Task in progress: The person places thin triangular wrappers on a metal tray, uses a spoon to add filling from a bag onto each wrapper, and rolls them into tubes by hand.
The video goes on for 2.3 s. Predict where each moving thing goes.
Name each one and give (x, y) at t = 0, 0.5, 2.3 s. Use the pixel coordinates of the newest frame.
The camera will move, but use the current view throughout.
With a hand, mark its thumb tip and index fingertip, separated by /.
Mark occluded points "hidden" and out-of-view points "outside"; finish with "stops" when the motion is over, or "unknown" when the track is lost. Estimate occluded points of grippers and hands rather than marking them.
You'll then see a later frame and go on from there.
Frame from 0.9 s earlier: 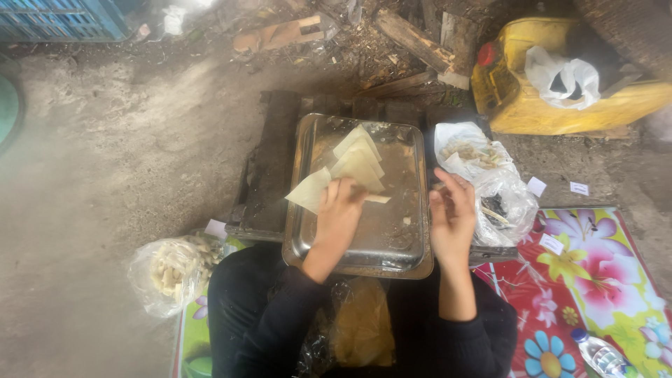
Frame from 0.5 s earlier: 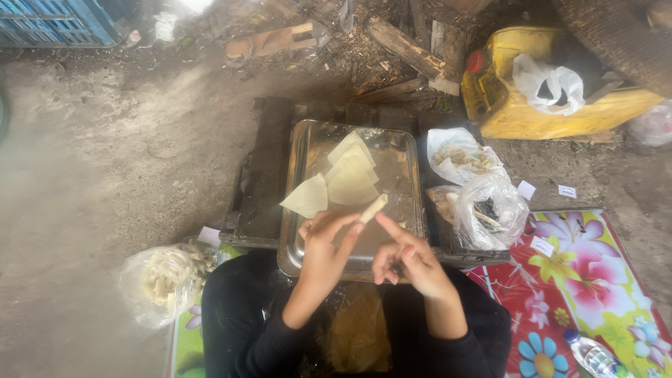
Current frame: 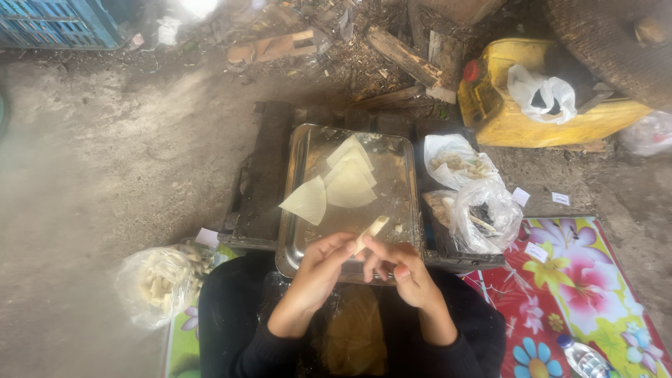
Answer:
left hand: (353, 247)/(366, 244) (349, 249)/(357, 248) (145, 308)/(142, 319)
right hand: (402, 272)/(367, 238) (389, 255)/(382, 248) unknown

